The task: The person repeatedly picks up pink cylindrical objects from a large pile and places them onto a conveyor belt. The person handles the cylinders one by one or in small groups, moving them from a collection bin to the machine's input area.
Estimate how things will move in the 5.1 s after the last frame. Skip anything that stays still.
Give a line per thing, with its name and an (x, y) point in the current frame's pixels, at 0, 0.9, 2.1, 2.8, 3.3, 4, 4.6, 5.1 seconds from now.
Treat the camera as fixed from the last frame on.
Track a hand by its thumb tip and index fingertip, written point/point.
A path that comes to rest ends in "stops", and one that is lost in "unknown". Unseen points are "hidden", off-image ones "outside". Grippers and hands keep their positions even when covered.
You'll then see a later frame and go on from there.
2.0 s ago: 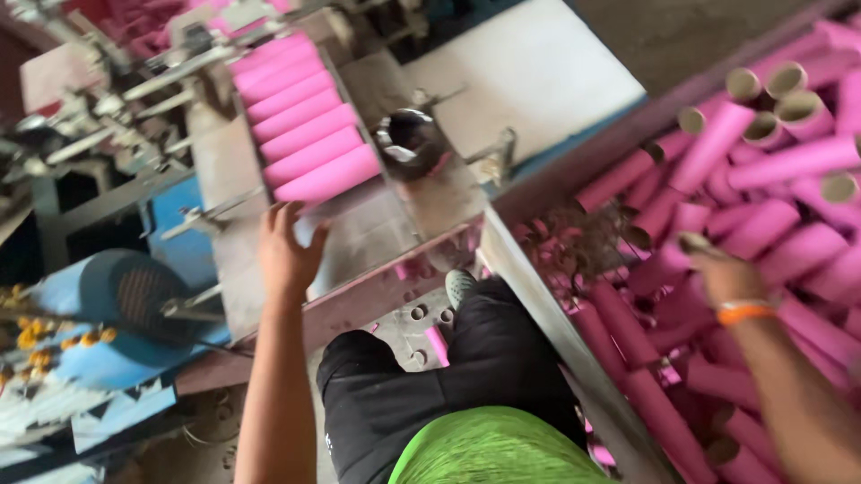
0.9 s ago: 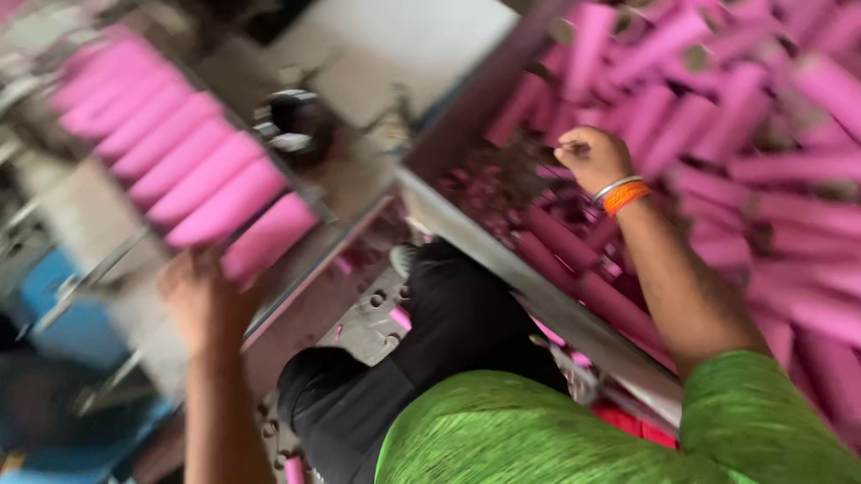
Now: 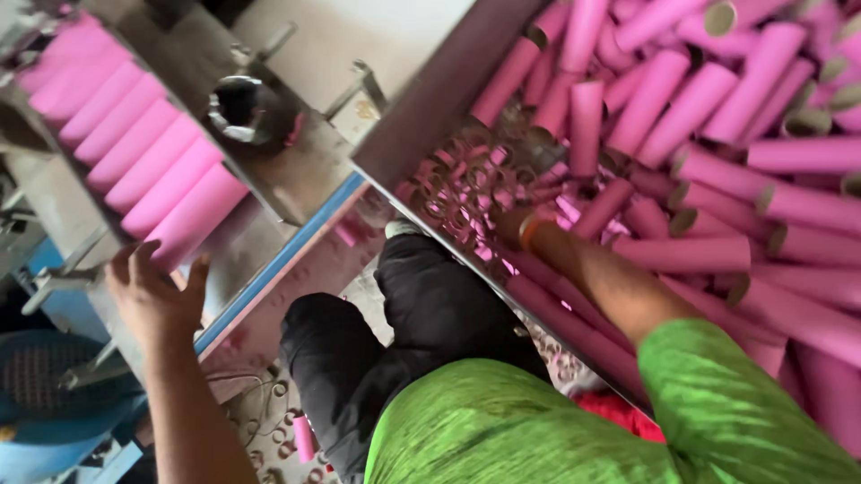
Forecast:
pair of pink cardboard tubes: (182, 204) (103, 201) hidden hidden hidden hidden hidden hidden
pair of pink cardboard tubes: hidden (263, 155) (201, 202) (201, 195) (175, 202) (162, 177) hidden hidden
pair of pink cardboard tubes: hidden hidden hidden hidden (362, 113) (244, 208) (228, 229) (204, 211)
left hand: (205, 261)/(160, 250) (198, 249)/(135, 232) (226, 268)/(169, 246) (228, 256)/(165, 237) (174, 273)/(132, 244) (249, 276)/(199, 237) (220, 239)/(178, 210) (243, 267)/(187, 232)
right hand: (494, 242)/(488, 228) (249, 118)/(241, 101) (578, 151)/(593, 108) (563, 184)/(568, 177) (399, 85)/(387, 83) (515, 118)/(514, 101) (556, 187)/(551, 173) (522, 128)/(504, 107)

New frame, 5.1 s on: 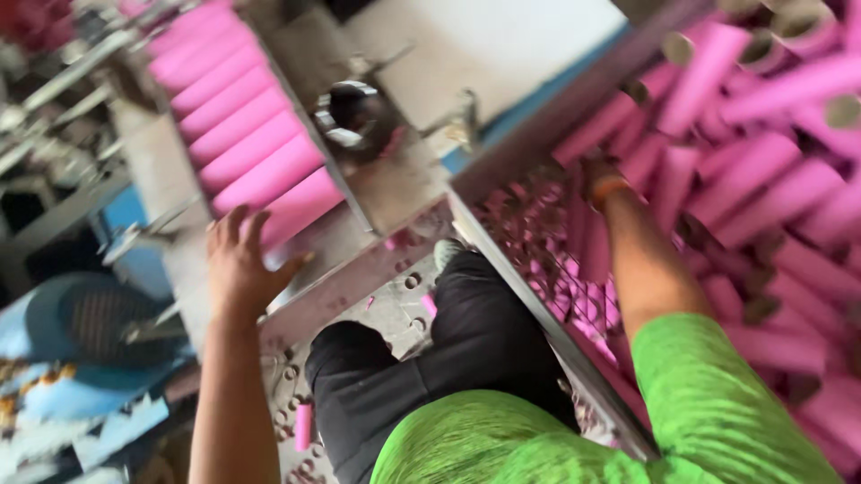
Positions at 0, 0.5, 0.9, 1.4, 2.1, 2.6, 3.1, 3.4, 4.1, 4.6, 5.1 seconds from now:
pair of pink cardboard tubes: (280, 192) (281, 184) (272, 181) (257, 158) hidden hidden hidden hidden hidden hidden hidden
pair of pink cardboard tubes: hidden (620, 268) (449, 130) (316, 206) (296, 203) (298, 201) (270, 190) (259, 190) (224, 185) hidden hidden
pair of pink cardboard tubes: hidden hidden hidden hidden hidden hidden (669, 199) (517, 148) (336, 193) (335, 193) (310, 195)
left hand: (303, 255)/(265, 211) (276, 228)/(232, 208) (262, 228)/(220, 202) (323, 253)/(290, 212) (286, 229)/(247, 209) (299, 241)/(264, 214) (285, 232)/(244, 214) (270, 227)/(243, 210) (312, 264)/(262, 216) (330, 247)/(306, 203) (314, 229)/(276, 197)
right hand: (588, 182)/(575, 157) (648, 233)/(644, 218) (508, 96)/(525, 66) (372, 164)/(372, 150) (663, 236)/(685, 205) (661, 173)/(665, 173) (723, 202)/(713, 194) (572, 130)/(578, 94) (373, 160)/(353, 131) (610, 171)/(612, 155) (638, 221)/(664, 207)

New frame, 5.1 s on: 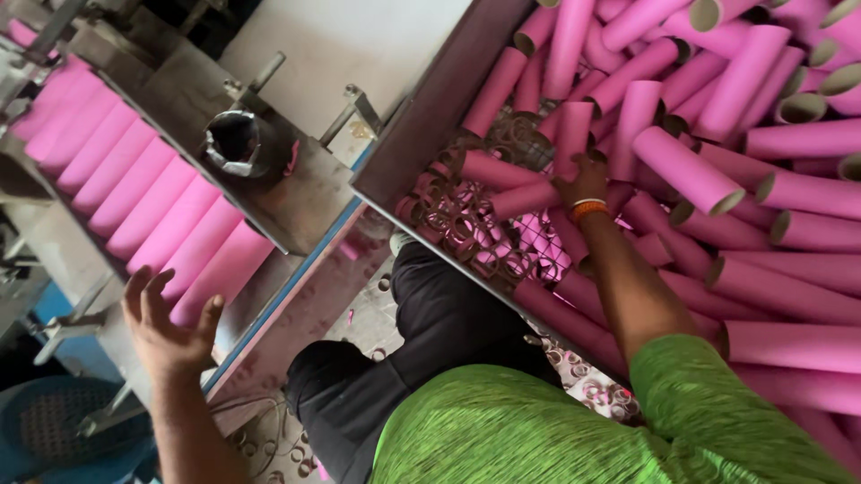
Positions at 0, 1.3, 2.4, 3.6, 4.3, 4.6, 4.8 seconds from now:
pair of pink cardboard tubes: (211, 261) (179, 270) (128, 237) hidden hidden hidden hidden
pair of pink cardboard tubes: hidden (440, 125) (240, 243) (196, 249) (180, 250) (172, 248) (144, 248)
pair of pink cardboard tubes: hidden hidden hidden (577, 155) (435, 133) (308, 217) (270, 232)
left hand: (223, 297)/(171, 277) (193, 312)/(149, 307) (255, 295)/(190, 270) (223, 306)/(164, 293) (200, 301)/(147, 293) (186, 301)/(149, 295) (181, 307)/(142, 296)
right hand: (553, 180)/(571, 159) (476, 83)/(472, 51) (274, 180)/(270, 167) (615, 164)/(614, 162) (502, 91)/(497, 76) (349, 161)/(332, 134) (300, 176)/(280, 157)

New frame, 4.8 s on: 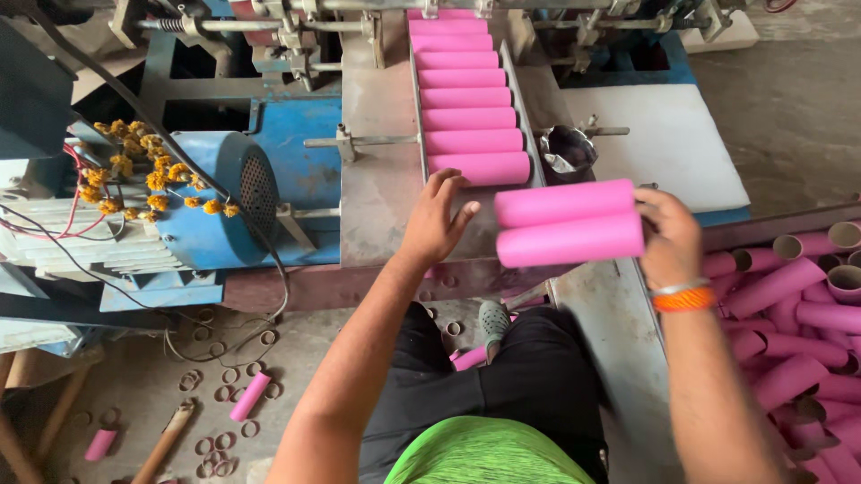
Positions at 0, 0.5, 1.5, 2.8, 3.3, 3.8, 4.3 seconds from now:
pair of pink cardboard tubes: (568, 223) (495, 213) (493, 182) (485, 159) hidden hidden hidden
pair of pink cardboard tubes: hidden hidden hidden (566, 209) (510, 206) (504, 204) (509, 195)
left hand: (479, 209)/(465, 180) (468, 251)/(457, 200) (467, 208)/(455, 174) (503, 252)/(488, 189) (484, 243)/(487, 196) (485, 226)/(480, 192) (491, 232)/(483, 192)
right hand: (626, 215)/(629, 194) (642, 246)/(641, 233) (687, 435)/(697, 419) (633, 204)/(633, 186) (710, 299)/(712, 288) (707, 420)/(740, 405) (746, 338)/(742, 322)

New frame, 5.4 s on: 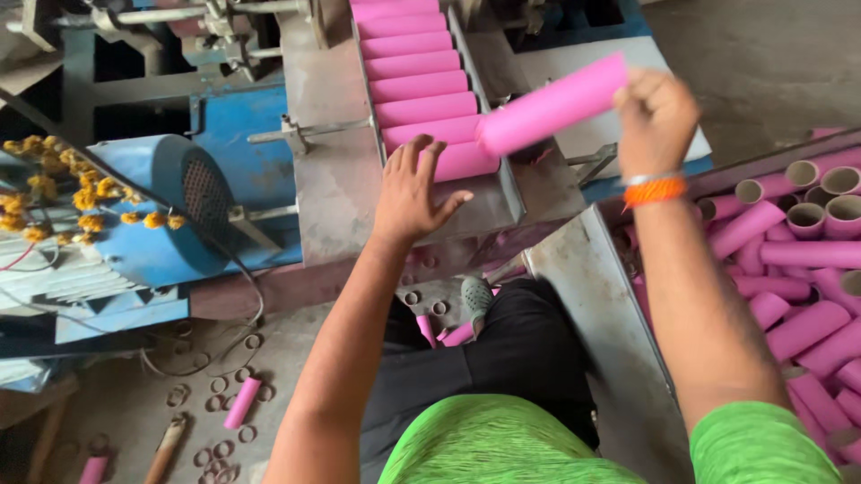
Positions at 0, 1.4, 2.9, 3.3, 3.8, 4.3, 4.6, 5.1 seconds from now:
single pink cardboard tube: (552, 105) (443, 178) (447, 138) hidden hidden hidden hidden hidden
pair of pink cardboard tubes: hidden (700, 353) (462, 187) (456, 174) (446, 156) (456, 159) (459, 161) (458, 132)
pair of pink cardboard tubes: hidden hidden hidden hidden hidden (645, 363) (741, 242) (470, 191)
left hand: (472, 195)/(440, 143) (424, 201)/(418, 179) (456, 226)/(444, 183) (467, 208)/(458, 164) (445, 194)/(432, 167) (455, 198)/(440, 166) (471, 199)/(450, 165) (454, 236)/(451, 196)
right hand: (611, 98)/(615, 88) (738, 334)/(737, 320) (553, 180)/(558, 177) (687, 348)/(695, 340) (616, 330)/(618, 316) (678, 346)/(662, 336) (809, 255)/(821, 252) (518, 168)/(524, 160)

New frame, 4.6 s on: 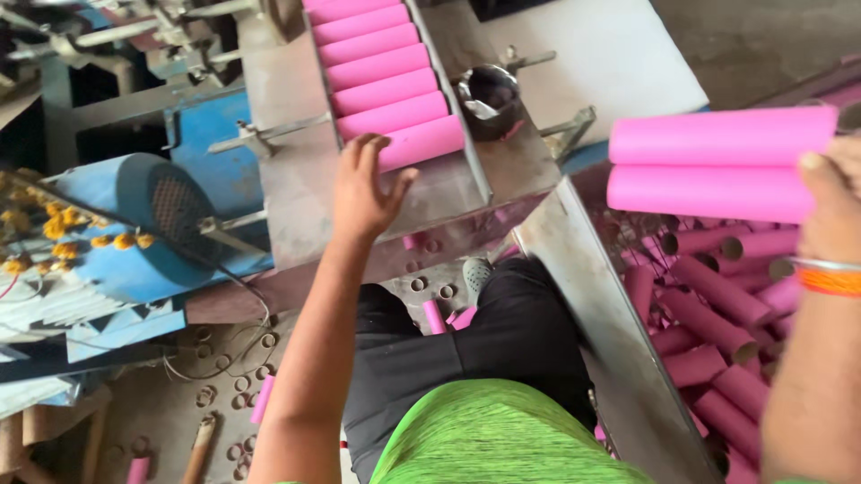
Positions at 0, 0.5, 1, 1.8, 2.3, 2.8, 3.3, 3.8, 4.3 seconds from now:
pair of pink cardboard tubes: (404, 130) (396, 100) hidden hidden hidden hidden hidden hidden hidden
pair of pink cardboard tubes: (720, 164) (428, 159) (402, 157) (388, 132) (404, 128) (406, 139) (391, 94) hidden hidden
pair of pink cardboard tubes: hidden hidden hidden hidden hidden (694, 118) (427, 162) (431, 151) (427, 154)
left hand: (413, 169)/(384, 138) (410, 210)/(397, 168) (405, 197)/(387, 155) (392, 182)/(374, 158) (409, 177)/(387, 146) (422, 179)/(393, 147) (413, 217)/(401, 169) (417, 190)/(400, 146) (399, 179)/(384, 156)
right hand: (789, 166)/(802, 161) (466, 127)/(471, 117) (727, 277)/(731, 272) (732, 344)/(785, 332) (692, 283)/(703, 250) (758, 125)/(779, 91) (470, 134)/(474, 115) (707, 235)/(716, 228) (701, 323)/(716, 312)

